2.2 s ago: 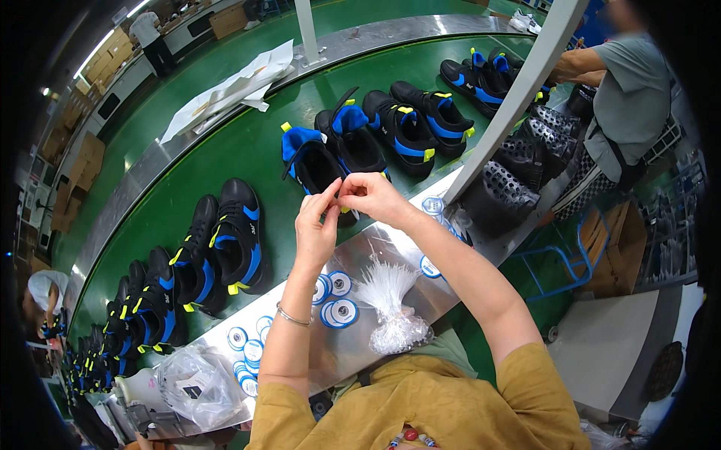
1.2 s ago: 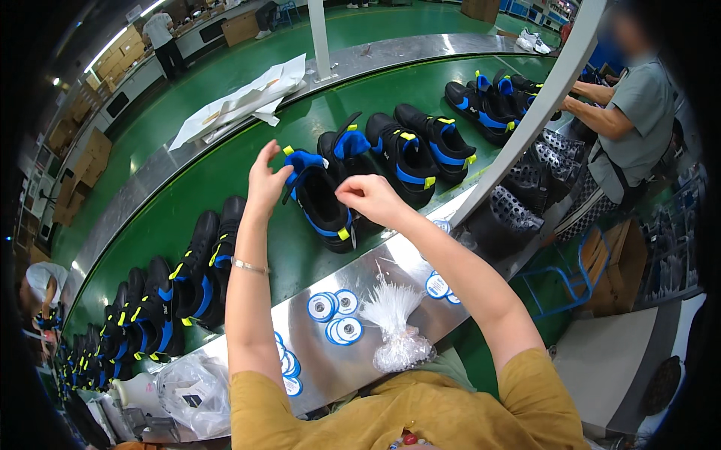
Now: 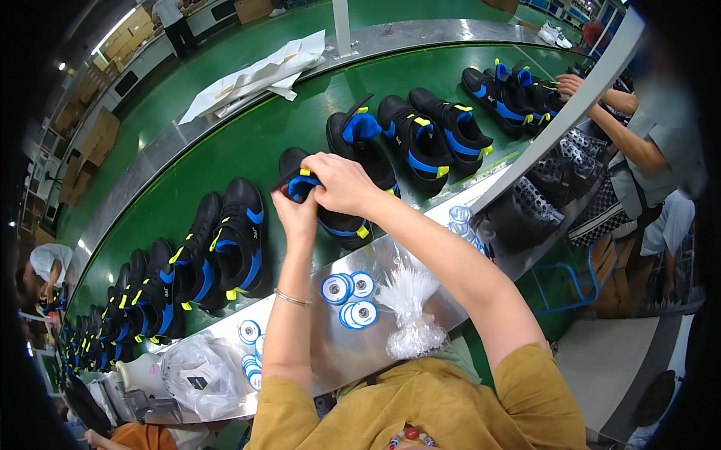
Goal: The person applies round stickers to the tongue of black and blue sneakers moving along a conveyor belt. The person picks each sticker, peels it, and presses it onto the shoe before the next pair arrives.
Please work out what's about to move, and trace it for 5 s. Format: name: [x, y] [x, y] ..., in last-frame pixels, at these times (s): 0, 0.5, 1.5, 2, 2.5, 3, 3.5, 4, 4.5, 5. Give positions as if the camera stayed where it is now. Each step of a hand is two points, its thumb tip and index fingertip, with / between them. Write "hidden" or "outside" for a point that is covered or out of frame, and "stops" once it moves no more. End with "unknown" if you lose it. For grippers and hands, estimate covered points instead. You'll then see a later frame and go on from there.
black and blue sneaker: [327, 205] [333, 192] [320, 183] [313, 188] [299, 200] [295, 203] [234, 197] stops
black and blue sneaker: [363, 152] [363, 152] [363, 152] [363, 152] [363, 152] [371, 182] [350, 181] [353, 181] [346, 179] [344, 181]
left hand: [315, 186]/[289, 180] [324, 195]/[300, 177] [340, 215]/[311, 181] [334, 218]/[302, 186] [286, 213]/[274, 194] [295, 174]/[279, 148] [301, 172]/[287, 147] [317, 165]/[294, 139] [300, 179]/[300, 167] [304, 175]/[297, 159]
right hand: [318, 183]/[309, 169] [344, 190]/[336, 184] [357, 195]/[340, 180] [349, 206]/[331, 187] [347, 194]/[351, 178] [336, 168]/[347, 162] [334, 164]/[328, 159] [304, 163]/[308, 151] [312, 172]/[314, 168] [311, 171]/[308, 161]

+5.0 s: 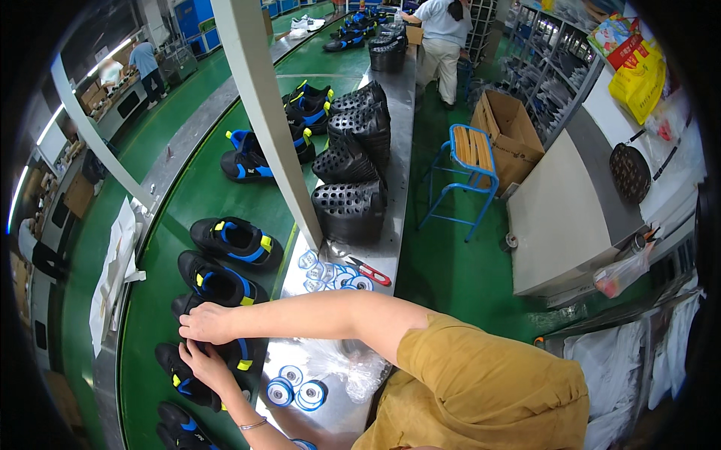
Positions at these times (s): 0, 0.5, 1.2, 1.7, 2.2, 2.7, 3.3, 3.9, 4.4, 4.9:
black and blue sneaker: [216, 335] [215, 339] [213, 340] [214, 345] [192, 357] [194, 370] [195, 376] [192, 379] stops
left hand: [204, 343]/[190, 337] [203, 351]/[197, 352] [205, 357]/[188, 355] [200, 354]/[191, 350] [213, 380]/[197, 367] [216, 400]/[203, 392] [214, 407]/[201, 401] [184, 395]/[175, 389] [273, 375]/[264, 369] [345, 344]/[321, 330]
right hand: [204, 337]/[196, 333] [202, 339]/[193, 334] [208, 358]/[198, 352] [207, 347]/[203, 347] [183, 337]/[182, 328] [210, 354]/[207, 354] [218, 373]/[224, 368] [269, 319]/[271, 318] [290, 334]/[296, 323] [284, 327]/[287, 328]

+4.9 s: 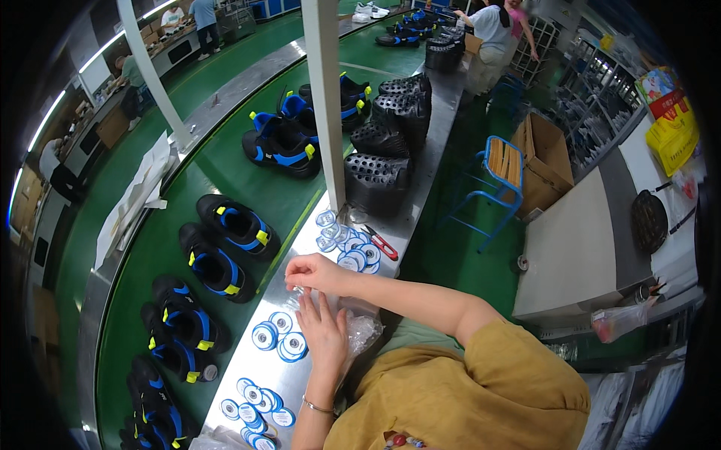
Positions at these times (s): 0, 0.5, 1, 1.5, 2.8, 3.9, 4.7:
round blue and white tag: [264, 335] [264, 335] [264, 335] [256, 332] [266, 305] [254, 311] [221, 290]
clear plastic loop fastener: [293, 288] [290, 236] [294, 258] [286, 283] [262, 298] [251, 311] [224, 308]
left hand: [340, 312]/[320, 293] [330, 313]/[315, 295] [270, 331]/[253, 324] [268, 330]/[251, 319] [252, 312]/[254, 310] [248, 317]/[246, 316] [221, 311]/[222, 308]
right hand: [287, 279]/[289, 281] [292, 236]/[291, 236] [297, 257]/[293, 256] [291, 281]/[288, 282] [265, 297]/[268, 295] [262, 310]/[263, 309] [238, 305]/[232, 302]

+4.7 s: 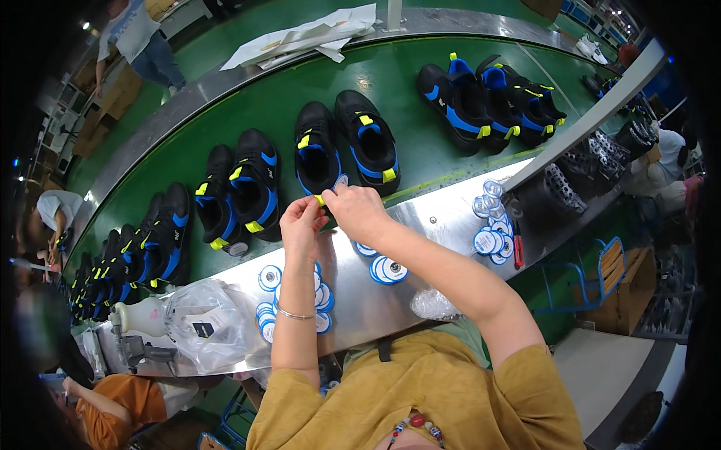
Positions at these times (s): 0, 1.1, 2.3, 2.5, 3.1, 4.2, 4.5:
round blue and white tag: [341, 184] [315, 211] [305, 214] [303, 214] [294, 216] [304, 223] [304, 223]
clear plastic loop fastener: [320, 199] [302, 199] [287, 202] [289, 198] [284, 203] hidden hidden
left hand: [313, 199]/[316, 196] [294, 198]/[293, 193] [288, 209]/[279, 195] [284, 207]/[275, 194] [282, 206]/[277, 196] [368, 235]/[364, 220] [453, 265]/[458, 249]
right hand: [338, 207]/[335, 200] [313, 195]/[311, 192] [298, 210]/[297, 199] [300, 205]/[297, 195] [292, 212]/[290, 207] [453, 218]/[455, 217] [457, 212]/[462, 217]

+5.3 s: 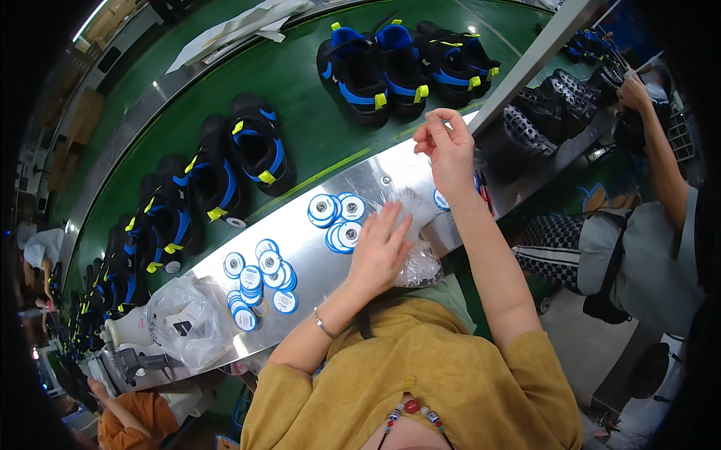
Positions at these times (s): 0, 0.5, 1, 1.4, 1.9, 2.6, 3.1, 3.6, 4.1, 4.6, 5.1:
round blue and white tag: [321, 207] [325, 207] [329, 184] [347, 172] [369, 172] [395, 129] [402, 100] [368, 115] [374, 117] [370, 119] [369, 121]
clear plastic loop fastener: [428, 119] [391, 157] [362, 190] [360, 176] [360, 166] [379, 125] [371, 115] [355, 104] [366, 103] [355, 104] [354, 108]
left hand: [407, 243]/[408, 218] [321, 204]/[313, 197] [329, 188]/[327, 185] [346, 176]/[341, 176] [348, 170]/[352, 169] [370, 121]/[367, 116] [361, 112]/[358, 112] [341, 107]/[340, 107] [365, 106]/[364, 108] [347, 113]/[350, 105] [355, 118]/[352, 103]
right hand: [430, 116]/[425, 120] [393, 158]/[392, 159] [363, 191]/[366, 193] [367, 177]/[371, 181] [376, 169]/[374, 166] [391, 133]/[390, 134] [386, 116]/[384, 115] [379, 115]/[376, 106] [372, 99]/[369, 99] [360, 105]/[359, 101] [360, 114]/[355, 104]

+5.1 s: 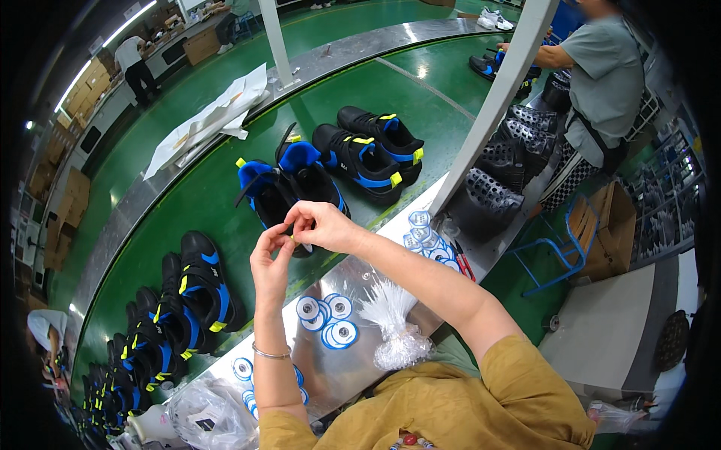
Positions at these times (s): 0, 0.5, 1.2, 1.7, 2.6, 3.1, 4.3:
black and blue sneaker: [270, 199] [270, 199] [286, 214] [289, 225] [283, 234] [281, 236] [266, 226]
round blue and white tag: [306, 244] [306, 246] [328, 250] hidden hidden hidden hidden
left hand: [293, 242]/[287, 225] [295, 241]/[286, 222] [328, 244]/[312, 229] [272, 196]/[265, 179] [288, 237]/[288, 233] [279, 242]/[258, 229] [288, 246]/[266, 220]
right hand: [297, 237]/[290, 226] [296, 240]/[288, 225] [340, 204]/[335, 201] [280, 190]/[285, 184] [283, 195]/[290, 194] [278, 223]/[265, 213] [288, 207]/[278, 201]

